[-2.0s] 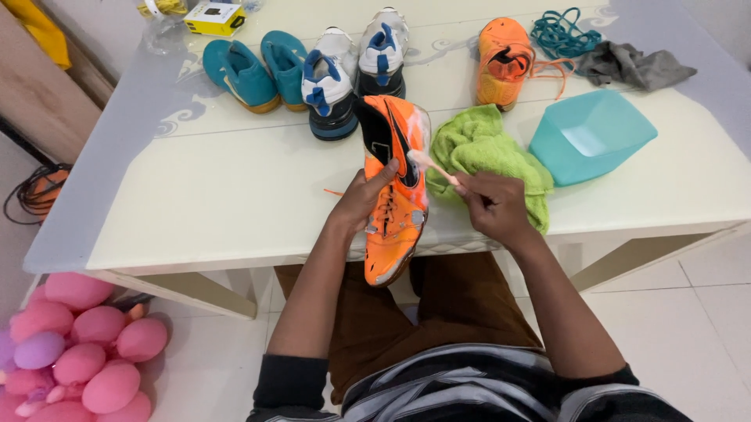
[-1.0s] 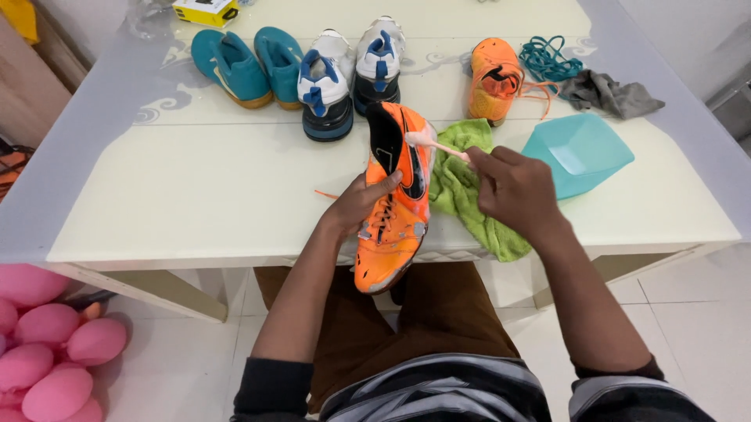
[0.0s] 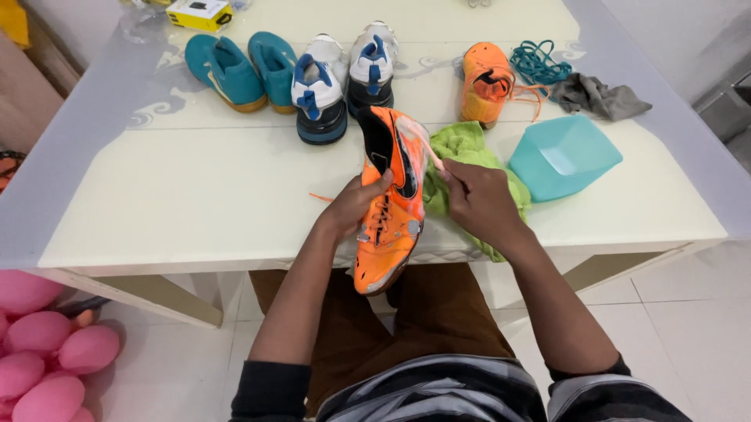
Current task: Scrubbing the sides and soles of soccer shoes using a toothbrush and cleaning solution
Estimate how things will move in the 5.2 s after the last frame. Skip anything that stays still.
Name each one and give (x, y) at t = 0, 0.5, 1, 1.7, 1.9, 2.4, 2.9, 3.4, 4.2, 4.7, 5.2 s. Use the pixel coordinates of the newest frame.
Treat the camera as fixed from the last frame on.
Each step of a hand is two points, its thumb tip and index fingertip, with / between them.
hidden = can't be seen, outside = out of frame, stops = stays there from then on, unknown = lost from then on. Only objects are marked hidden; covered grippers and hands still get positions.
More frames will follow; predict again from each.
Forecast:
orange soccer shoe: (393, 199) (388, 192) stops
pink toothbrush: (434, 157) (440, 143) (429, 171) (437, 167) (436, 172) (440, 195) (438, 169) (444, 159) (435, 156) (430, 166) (437, 197)
left hand: (395, 168)/(407, 165) (404, 151)/(381, 160) (400, 148)/(375, 154) (400, 153)/(376, 150) (397, 152)/(376, 151) (393, 155)/(380, 158) (405, 152)/(397, 158) (391, 159)/(389, 167) (394, 154)/(381, 165) (391, 156)/(364, 168) (412, 145)/(391, 157)
right hand: (445, 175)/(438, 179) (451, 163)/(445, 154) (441, 187)/(431, 181) (457, 187)/(445, 179) (459, 191)/(445, 176) (469, 212)/(452, 199) (454, 188)/(447, 175) (458, 179)/(453, 167) (451, 175)/(444, 166) (444, 184)/(436, 174) (463, 213)/(452, 202)

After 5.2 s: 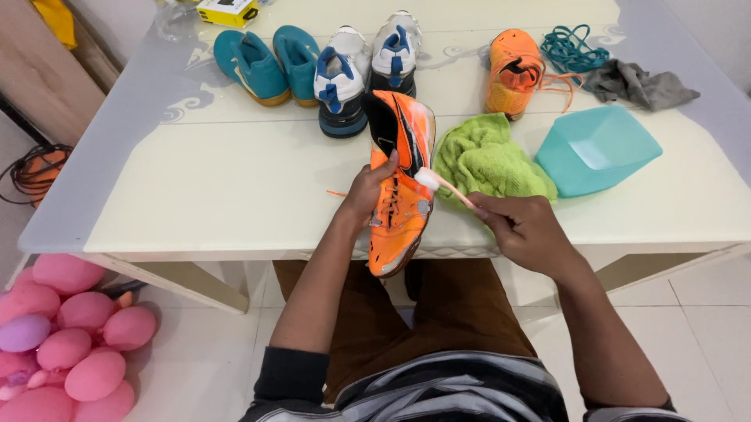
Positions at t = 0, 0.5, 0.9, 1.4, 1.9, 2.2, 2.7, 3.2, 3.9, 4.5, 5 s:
pink toothbrush: (455, 193) (455, 183) (454, 189) (458, 164) (460, 170) (464, 207) (460, 192) (553, 162) (605, 156) stops
left hand: (429, 141)/(409, 152) (416, 148)/(413, 141) (420, 154)/(411, 141) (422, 161)/(409, 142) (418, 163)/(417, 148) (411, 159)/(416, 150) (436, 146)/(395, 143) (407, 164)/(415, 161) (412, 163)/(415, 159) stops
right hand: (482, 210)/(470, 199) (495, 192)/(477, 193) (494, 194)/(477, 200) (500, 175)/(475, 173) (479, 187)/(472, 175) (484, 226)/(477, 216) (505, 208)/(484, 202) (582, 190)/(567, 172) (633, 143)/(634, 152) (627, 143)/(613, 147) (639, 150)/(613, 145)

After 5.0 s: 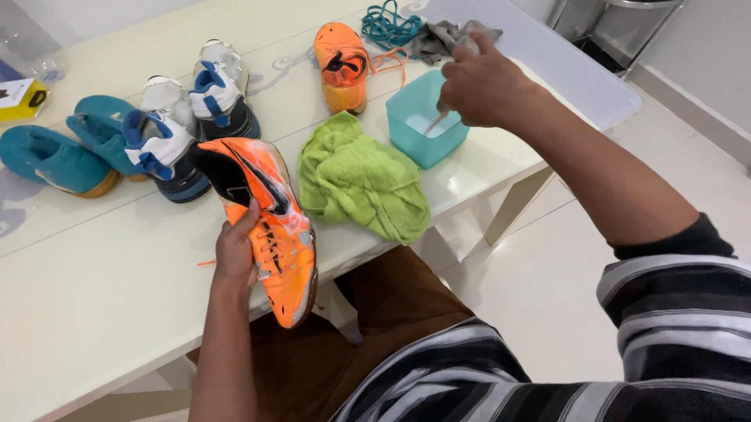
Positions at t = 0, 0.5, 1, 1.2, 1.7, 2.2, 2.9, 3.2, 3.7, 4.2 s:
orange soccer shoe: (271, 227) (268, 226) (253, 228) (257, 229) (261, 234) (263, 234) (249, 234) (254, 233) (252, 230) (262, 222)
pink toothbrush: (438, 121) (451, 97) (451, 105) (419, 120) (293, 161) (300, 165) (305, 208) (308, 196) (312, 201) (332, 254)
left hand: (257, 200)/(270, 192) (254, 203)/(270, 196) (224, 199)/(251, 186) (229, 200)/(258, 185) (241, 207)/(266, 193) (243, 206)/(258, 188) (230, 191)/(243, 185) (237, 188)/(239, 196) (239, 200)/(254, 193) (242, 204)/(260, 184)
right hand: (461, 106)/(441, 108) (487, 104)/(469, 95) (485, 120)/(470, 104) (442, 135)/(436, 122) (311, 171)/(298, 160) (320, 180)/(315, 173) (328, 216)/(317, 211) (335, 207)/(325, 203) (346, 204)/(330, 204) (383, 239)/(346, 245)

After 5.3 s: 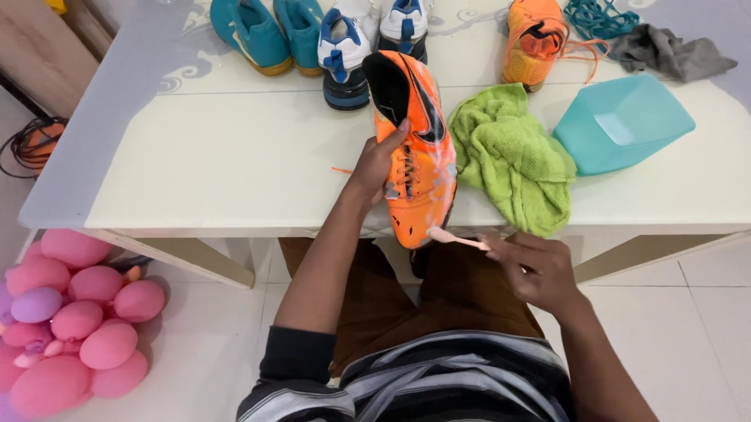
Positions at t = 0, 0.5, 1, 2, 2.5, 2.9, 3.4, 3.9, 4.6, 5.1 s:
pink toothbrush: (466, 241) (463, 221) (451, 215) (475, 209) (472, 204) (465, 204) (468, 183) (471, 160) (467, 159) (467, 169)
left hand: (436, 113)/(408, 126) (414, 113)/(402, 130) (405, 108)/(399, 129) (416, 132)/(427, 126) (424, 137)/(424, 125) (424, 135)/(422, 121) (415, 131)/(423, 122) (403, 135)/(402, 129) (421, 122)/(406, 113) (408, 136)/(406, 125)
right hand: (492, 247)/(482, 244) (485, 234)/(478, 225) (471, 232)/(467, 222) (524, 212)/(501, 212) (505, 207)/(507, 220) (502, 206)/(490, 211) (486, 190)/(478, 180) (487, 175)/(481, 161) (487, 175)/(480, 161) (485, 181)/(479, 166)

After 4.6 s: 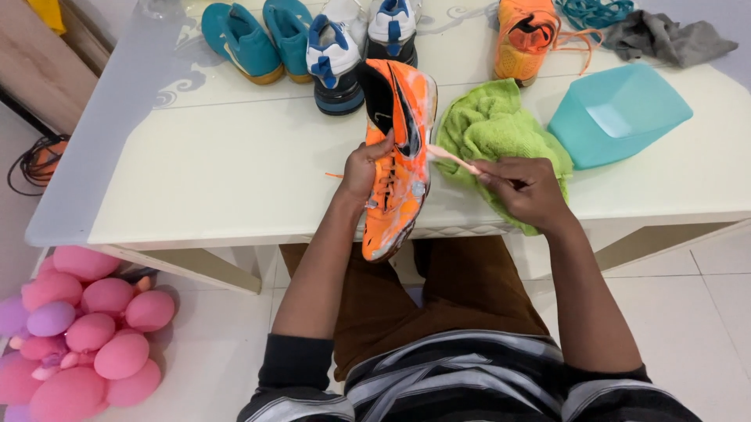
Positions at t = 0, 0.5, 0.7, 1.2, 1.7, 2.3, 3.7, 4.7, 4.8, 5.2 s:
orange soccer shoe: (399, 159) (398, 162) (400, 164) (408, 169) stops
pink toothbrush: (459, 162) (459, 172) (464, 154) (466, 153) (474, 139) (467, 147) (460, 167) (463, 155) (470, 145) (469, 145)
left hand: (410, 127)/(398, 118) (399, 141)/(399, 129) (406, 141)/(399, 128) (433, 137)/(406, 134) (432, 134)/(395, 130) (412, 135)/(376, 136) (401, 151)/(414, 141) (428, 134)/(388, 134) (436, 135)/(406, 131) (413, 142)/(404, 143)
right hand: (480, 177)/(471, 163) (478, 183)/(471, 169) (482, 174)/(472, 160) (480, 171)/(471, 155) (485, 160)/(478, 142) (482, 166)/(475, 154) (478, 178)/(469, 164) (479, 172)/(476, 161) (481, 162)/(480, 152) (486, 166)/(476, 149)

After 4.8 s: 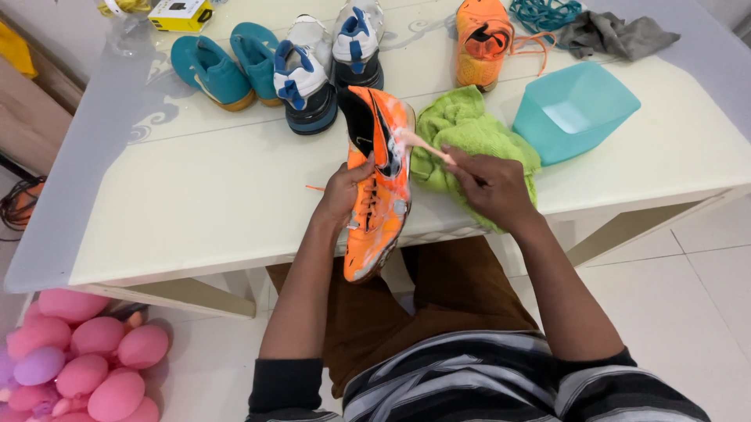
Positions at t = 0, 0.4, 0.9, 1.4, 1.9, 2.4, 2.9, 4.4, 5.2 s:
pink toothbrush: (433, 151) (433, 151) (433, 153) (443, 130) (430, 149) (443, 125) (431, 141) (588, 106) (604, 116)
left hand: (397, 145)/(373, 143) (379, 153)/(374, 154) (379, 158)/(367, 156) (405, 151)/(362, 155) (382, 148)/(373, 150) (383, 163)/(376, 154) (396, 144)/(365, 151) (379, 154)/(391, 147) (378, 150)/(392, 144)
right hand: (446, 167)/(443, 157) (451, 169)/(440, 155) (447, 171)/(434, 158) (454, 158)/(451, 141) (445, 170)/(438, 156) (457, 152)/(447, 138) (443, 159)/(442, 144) (642, 101)/(612, 101) (660, 102)/(610, 113)

